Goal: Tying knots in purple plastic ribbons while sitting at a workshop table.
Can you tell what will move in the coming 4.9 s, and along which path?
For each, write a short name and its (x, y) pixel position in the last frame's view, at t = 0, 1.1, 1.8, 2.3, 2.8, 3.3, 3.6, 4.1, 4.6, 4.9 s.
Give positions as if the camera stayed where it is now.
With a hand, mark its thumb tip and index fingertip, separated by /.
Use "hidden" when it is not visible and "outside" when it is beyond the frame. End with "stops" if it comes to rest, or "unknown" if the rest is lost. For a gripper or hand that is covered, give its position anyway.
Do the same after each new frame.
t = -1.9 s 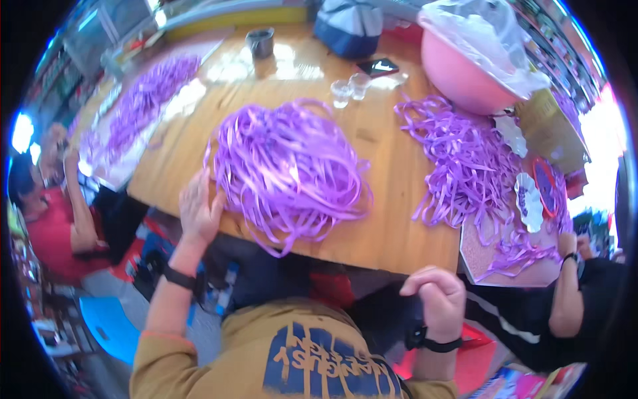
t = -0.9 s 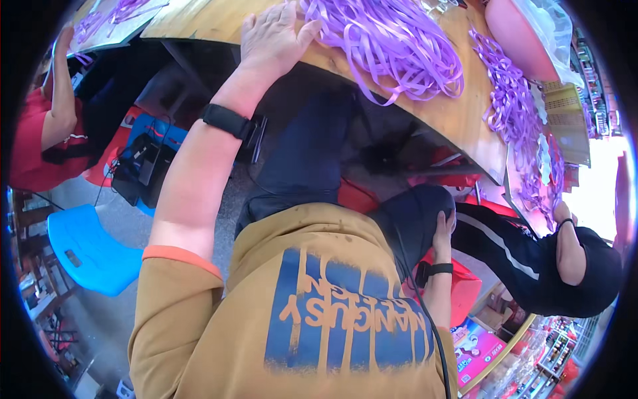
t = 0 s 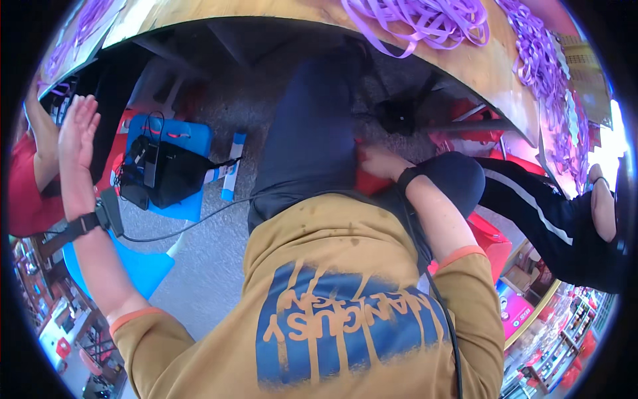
black cable: (334, 192) (410, 205) (466, 212) (476, 256) (429, 202) (437, 220) (425, 200) (420, 194) (489, 204) (434, 222)
left hand: (75, 100)/(85, 96) (297, 131)/(307, 130) (411, 161)/(409, 152) (445, 147)/(447, 144) (370, 128)/(373, 128) (337, 118)/(345, 119) (322, 114)/(331, 115) (320, 108)/(330, 111) (323, 127)/(330, 130) (331, 84)/(336, 82)
right hand: (364, 164)/(358, 154) (519, 164)/(512, 157) (525, 159)/(519, 151) (529, 166)/(524, 163) (523, 183)/(519, 177) (522, 181)/(516, 175) (527, 168)/(521, 162) (525, 166)/(519, 162) (509, 197)/(504, 194) (468, 219)/(464, 214)

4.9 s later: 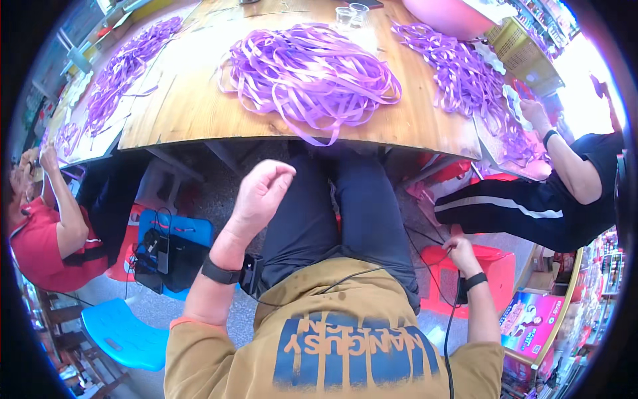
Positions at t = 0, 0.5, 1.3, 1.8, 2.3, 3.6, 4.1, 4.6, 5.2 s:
purple ribbon with bead: hidden hidden hidden hidden (436, 47) (453, 94) (447, 148) (425, 105) (429, 42)
black cable: (419, 264) (350, 139) stops
left hand: (288, 177)/(292, 175) (281, 127)/(281, 113) (287, 107)/(285, 104) (427, 56)/(422, 55) (422, 50)/(422, 49) (444, 118)/(445, 115) (404, 163)/(402, 160) (279, 144)/(280, 144) (398, 63)/(394, 59)
right hand: (450, 250)/(445, 248) (442, 209)/(438, 199) (428, 149)/(419, 129) (446, 158)/(442, 147) (445, 153)/(443, 148) (458, 139)/(444, 138) (486, 121)/(485, 125) (509, 85)/(501, 88) (412, 48)/(393, 42)

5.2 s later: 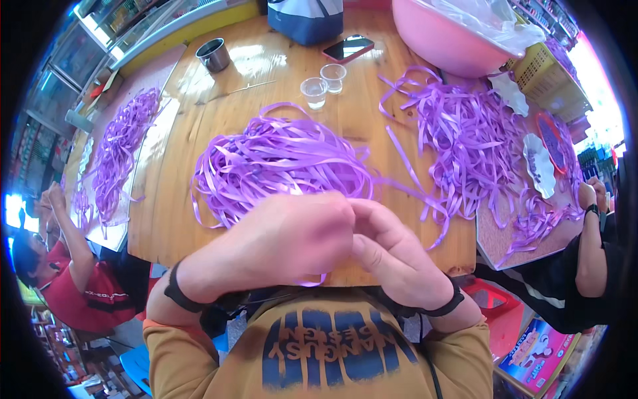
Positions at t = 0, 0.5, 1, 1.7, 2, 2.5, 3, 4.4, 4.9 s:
purple ribbon with bead: (399, 190) (372, 197) (364, 231) (316, 280) (310, 266) (313, 269) (317, 273) (331, 275) (328, 271)
thin metal needle tool: (246, 89) (243, 89) hidden hidden hidden (316, 267) hidden hidden hidden
left hand: (344, 240)/(340, 231) (316, 110)/(313, 92) (352, 241)/(359, 241) (316, 274)/(307, 277) (305, 272)/(303, 279) (292, 262)/(301, 255) (308, 276)/(309, 280) (326, 281)/(328, 279) (326, 279)/(325, 271)
right hand: (356, 236)/(334, 216) (383, 209)/(374, 206) (378, 235)/(374, 233) (330, 276)/(308, 248) (318, 280)/(305, 257) (329, 270)/(325, 262) (324, 280)/(325, 272) (339, 277)/(336, 270) (342, 276)/(334, 269)

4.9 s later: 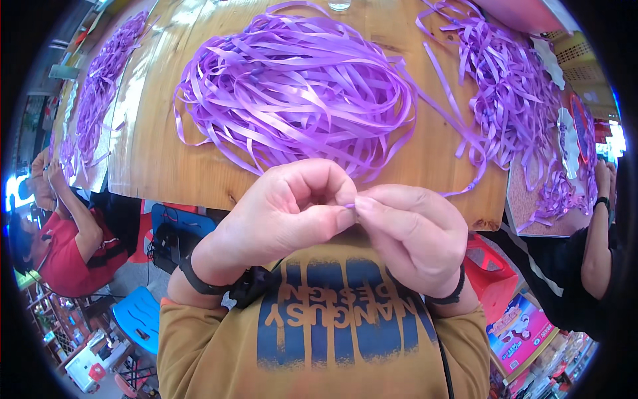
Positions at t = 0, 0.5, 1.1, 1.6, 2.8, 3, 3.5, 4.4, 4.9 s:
purple ribbon with bead: (352, 205) (363, 206) (363, 211) (357, 213) (418, 223) (395, 219) (366, 182) (323, 212) (325, 214)
left hand: (349, 218)/(347, 205) (346, 202)/(359, 197) (343, 211)/(347, 205) (323, 211)/(330, 203) (309, 230)/(317, 223) (262, 227)/(267, 220) (286, 217)/(289, 213) (309, 215)/(308, 216) (319, 228)/(318, 198)
right hand: (369, 214)/(364, 204) (373, 205)/(381, 199) (368, 212)/(375, 203) (371, 222)/(375, 214) (603, 216)/(600, 210) (600, 206)/(597, 199) (553, 147)/(567, 132) (331, 225)/(319, 194) (341, 220)/(341, 211)

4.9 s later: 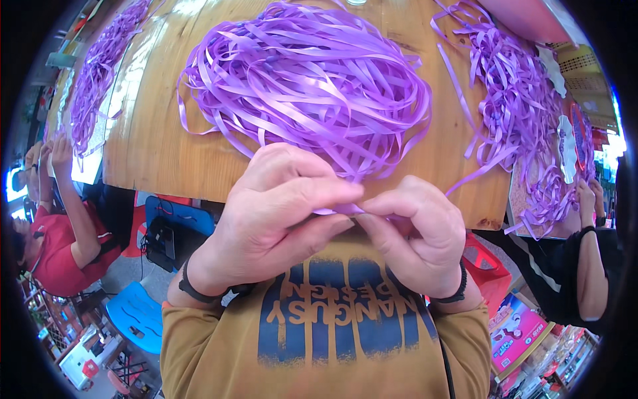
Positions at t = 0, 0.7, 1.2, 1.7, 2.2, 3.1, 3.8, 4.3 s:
purple ribbon with bead: (351, 209) (362, 198) (376, 217) (375, 220) (372, 210) (379, 210) (375, 222) (375, 248)
left hand: (343, 223)/(345, 193) (349, 195)/(347, 188) (364, 221)/(360, 218) (366, 208)/(372, 205) (365, 219)/(364, 208) (370, 207)/(373, 203) (333, 220)/(346, 209) (349, 234)/(346, 230)
right hand: (365, 216)/(368, 206) (364, 206)/(366, 194) (377, 220)/(379, 204) (384, 221)/(384, 209) (380, 213)/(383, 207) (387, 209)/(395, 200) (386, 234)/(395, 231) (383, 259)/(384, 253)

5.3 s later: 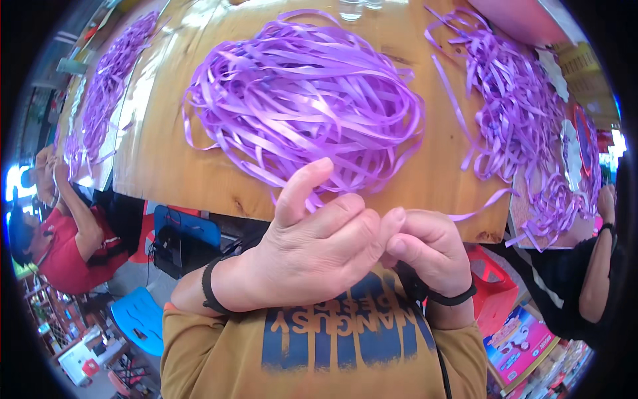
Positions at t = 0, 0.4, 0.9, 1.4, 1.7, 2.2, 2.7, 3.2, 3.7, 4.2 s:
purple ribbon with bead: (394, 239) (279, 162) (268, 187) (282, 223) (301, 220) (307, 225) (314, 209) (383, 204) (332, 191) (285, 196)
left hand: (365, 241)/(386, 214) (125, 167)/(126, 159) (101, 202)/(101, 184) (89, 195)/(91, 203) (96, 192)/(98, 197) (102, 198)/(105, 199) (118, 183)/(122, 178) (136, 173)/(141, 159) (146, 168)/(149, 157) (144, 177)/(145, 166)
right hand: (391, 242)/(379, 245) (540, 199)/(528, 196) (561, 193)/(554, 182) (570, 211)/(564, 221) (568, 215)/(562, 224) (566, 224)/(557, 224) (571, 217)/(555, 231) (552, 216)/(549, 209) (554, 232)/(553, 232) (551, 230)/(550, 233)

